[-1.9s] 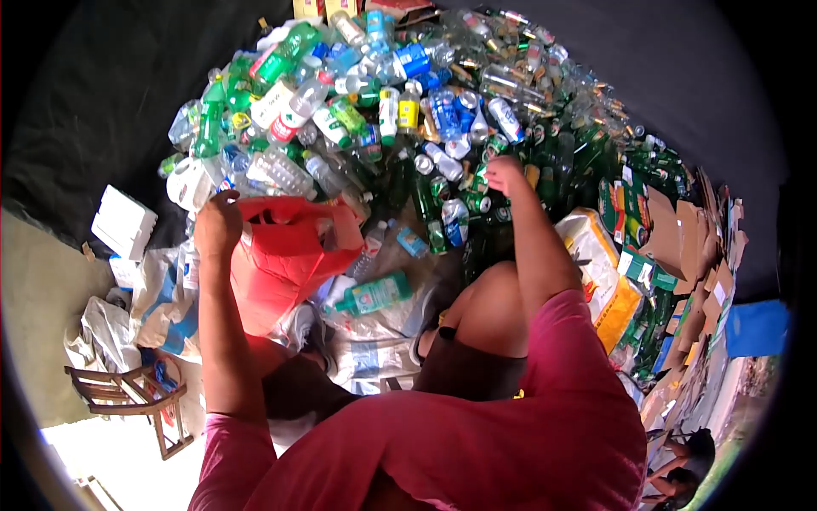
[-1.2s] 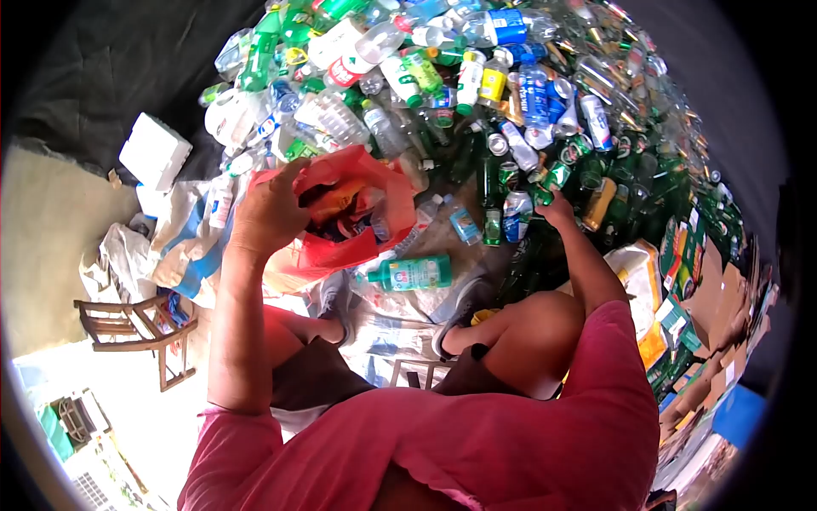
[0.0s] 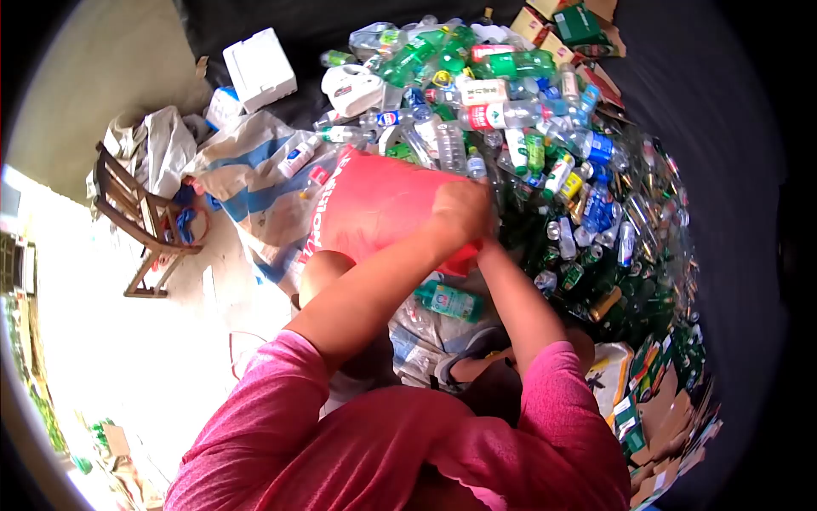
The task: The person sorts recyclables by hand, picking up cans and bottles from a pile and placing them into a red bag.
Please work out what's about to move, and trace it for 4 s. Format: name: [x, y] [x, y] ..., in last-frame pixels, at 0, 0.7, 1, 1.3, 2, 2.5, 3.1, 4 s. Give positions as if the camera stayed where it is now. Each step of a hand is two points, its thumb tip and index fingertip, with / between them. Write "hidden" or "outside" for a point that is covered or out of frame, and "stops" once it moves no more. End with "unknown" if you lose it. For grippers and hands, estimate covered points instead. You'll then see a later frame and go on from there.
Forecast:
red bag: [389, 211] [400, 212] [435, 221] [450, 220] [490, 203] [488, 203] [470, 221] [465, 255]
blue and white can: [610, 220] [610, 220] [610, 220] [610, 220] [610, 214] [602, 223] [575, 267] [585, 251]
blue-labelled plastic bottle: [596, 208] [596, 208] [596, 208] [596, 208] [596, 208] [596, 206] [572, 239] [572, 239]
left hand: [481, 203]/[479, 190] [465, 193]/[473, 173] [476, 193]/[476, 182] [482, 202]/[479, 182] [483, 191]/[489, 176] [479, 189]/[488, 176] [501, 212]/[488, 193] [486, 214]/[487, 195]
right hand: [445, 200]/[452, 187] [454, 198]/[458, 188] [507, 229]/[504, 223] [561, 261]/[563, 259] [604, 218]/[623, 200] [597, 229]/[608, 218] [568, 270]/[582, 261] [582, 260]/[589, 253]

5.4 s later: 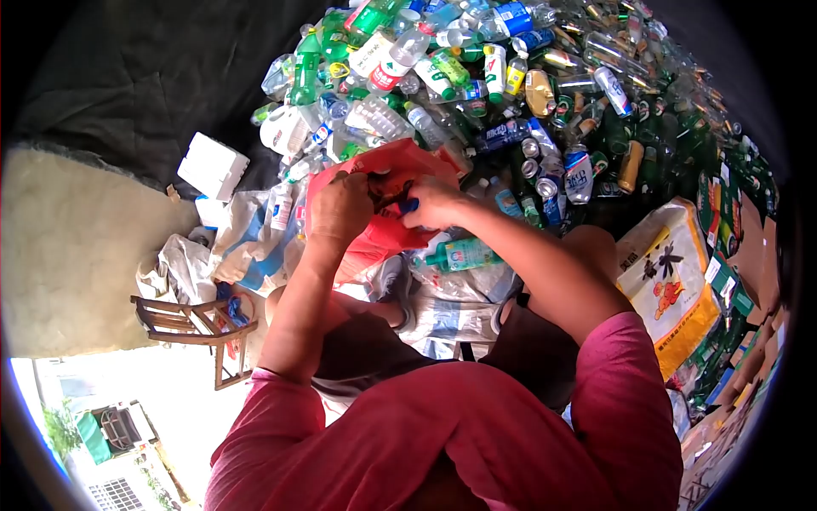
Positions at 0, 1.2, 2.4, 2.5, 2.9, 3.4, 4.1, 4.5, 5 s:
red bag: [377, 211] [362, 228] [358, 226] [358, 227] [358, 224] [361, 229] [369, 215] [382, 207] [381, 199]
left hand: [365, 189]/[364, 185] [336, 226]/[351, 193] [313, 217]/[329, 189] [313, 218]/[331, 190] [320, 199]/[331, 174] [370, 207]/[344, 161] [342, 188]/[308, 142] [371, 183]/[354, 142] [383, 218]/[375, 157]
right hand: [405, 221]/[410, 201] [360, 237]/[353, 213] [330, 209]/[323, 195] [331, 209]/[323, 195] [333, 200]/[328, 188] [405, 221]/[388, 210] [483, 186]/[479, 180] [535, 128]/[536, 122] [539, 198]/[556, 164]

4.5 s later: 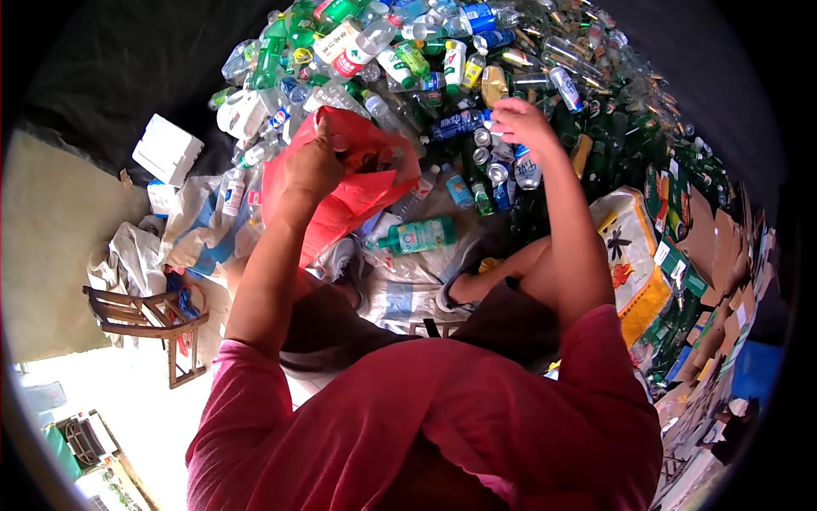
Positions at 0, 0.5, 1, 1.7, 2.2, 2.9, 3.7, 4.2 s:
red bag: [345, 179] [345, 171] [329, 166] [319, 183] [314, 187] [344, 195] [333, 199] [333, 197]
blue and silver can: [499, 181] [499, 181] [500, 153] [480, 114] [389, 157] hidden hidden hidden
left hand: [336, 154]/[322, 115] [346, 189]/[340, 132] [348, 185]/[331, 123] [344, 190]/[337, 134] [355, 194]/[340, 133] [341, 194]/[349, 145] [333, 173]/[334, 140] [326, 167]/[336, 136]
right hand: [493, 111]/[493, 107] [491, 181]/[508, 151] [498, 173]/[494, 161] [502, 119]/[499, 112] [413, 153]/[405, 146] [334, 174]/[337, 181] [328, 187]/[327, 182] [326, 184]/[329, 181]

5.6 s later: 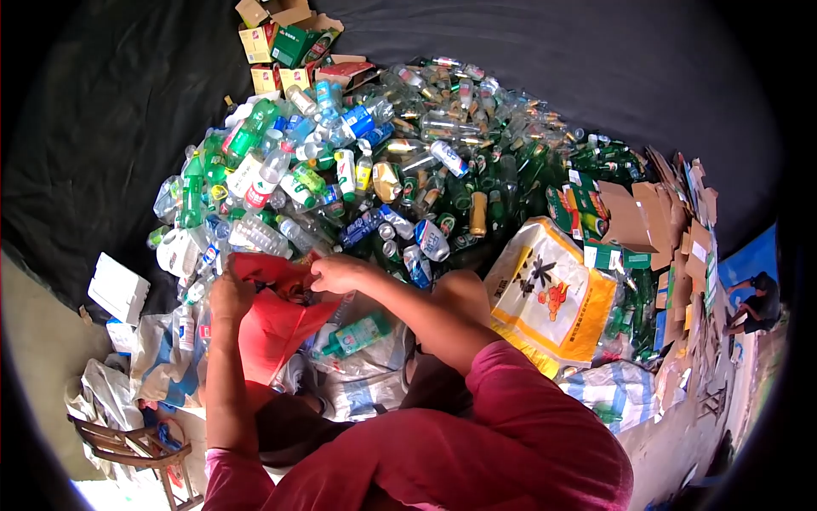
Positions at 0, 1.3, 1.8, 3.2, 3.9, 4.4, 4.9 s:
red bag: [278, 313] [278, 290] [272, 290] [227, 329] [219, 326] [228, 326] [245, 321]
left hand: [246, 282]/[230, 253] [278, 288]/[264, 256] [271, 291]/[264, 262] [277, 301]/[257, 260] [266, 294]/[250, 267] [255, 287]/[235, 256] [226, 279]/[209, 264]
right hand: [314, 287]/[318, 275] [435, 249]/[453, 246] [432, 241]/[440, 243] [279, 273]/[285, 263] [271, 277]/[279, 268] [244, 269]/[255, 261] [286, 317]/[284, 321]

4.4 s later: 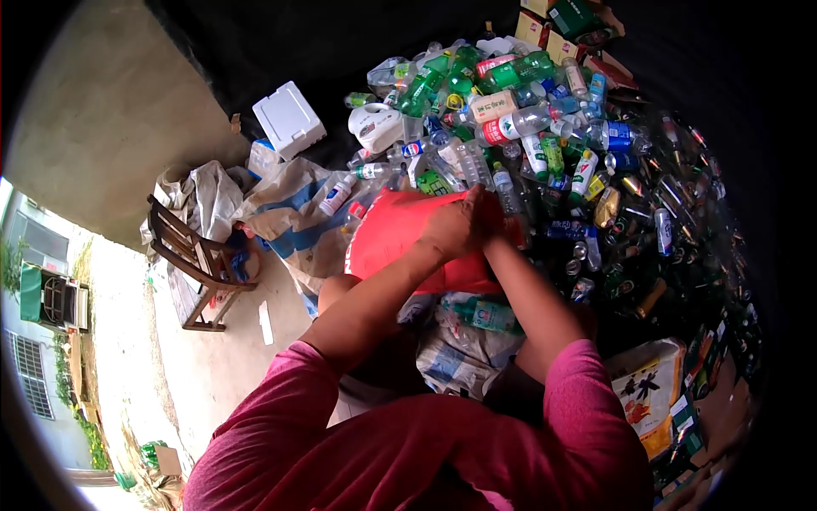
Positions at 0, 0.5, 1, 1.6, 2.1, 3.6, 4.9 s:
red bag: [419, 240] [435, 246] [455, 252] [454, 231] [459, 149] [486, 241] [510, 219]
left hand: [475, 227]/[475, 184] [447, 196]/[437, 169] [478, 220]/[483, 194] [430, 145]/[432, 139] [407, 144]/[404, 134] [465, 168]/[469, 158] [480, 161]/[479, 158]
right hand: [461, 196]/[472, 195] [476, 271]/[469, 271] [447, 287]/[446, 289] [438, 271]/[443, 275] [490, 203]/[480, 190] [492, 273]/[488, 273] [575, 289]/[589, 275]

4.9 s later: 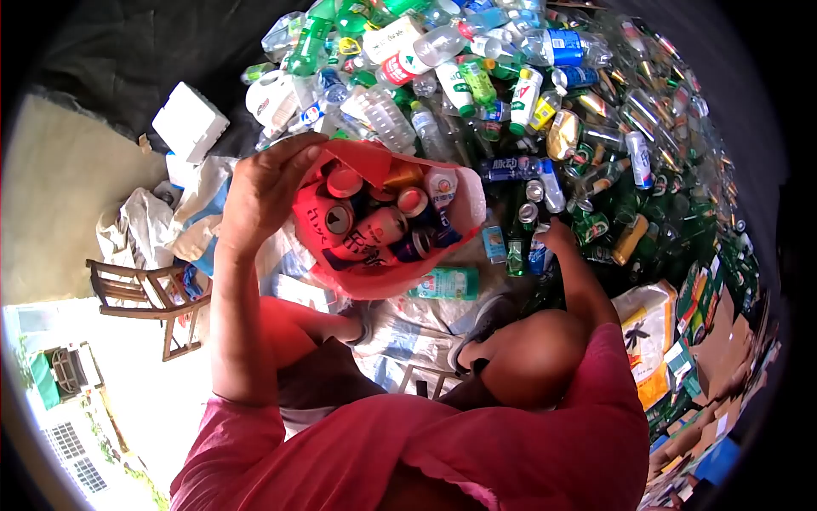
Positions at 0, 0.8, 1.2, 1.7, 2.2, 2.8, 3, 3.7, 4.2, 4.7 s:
red bag: [383, 220] [322, 272] [302, 291] [302, 282] [316, 289] [342, 266] [358, 259] [380, 229] [374, 247] [337, 278]
tall blue and white can: [541, 249] [419, 390] [256, 306] hidden hidden hidden hidden hidden hidden hidden
green beer can: [591, 227] [591, 227] [591, 227] [591, 227] [591, 227] [591, 227] [591, 227] [568, 226] [575, 217] [353, 248]
left hand: [313, 152]/[320, 142] [269, 178]/[283, 163] [265, 191]/[279, 174] [247, 182]/[259, 167] [276, 203]/[292, 197] [277, 167]/[283, 156] [278, 170]/[283, 158] [287, 161]/[291, 154] [302, 178]/[305, 170] [304, 196]/[314, 187]
right hand: [536, 238]/[551, 218] [536, 272]/[561, 204] [331, 253]/[345, 192] [290, 202]/[293, 190] [307, 191]/[307, 177] [414, 276]/[405, 243] [587, 222]/[584, 203] [568, 233]/[587, 210] [580, 216]/[586, 219] [339, 267]/[366, 231]

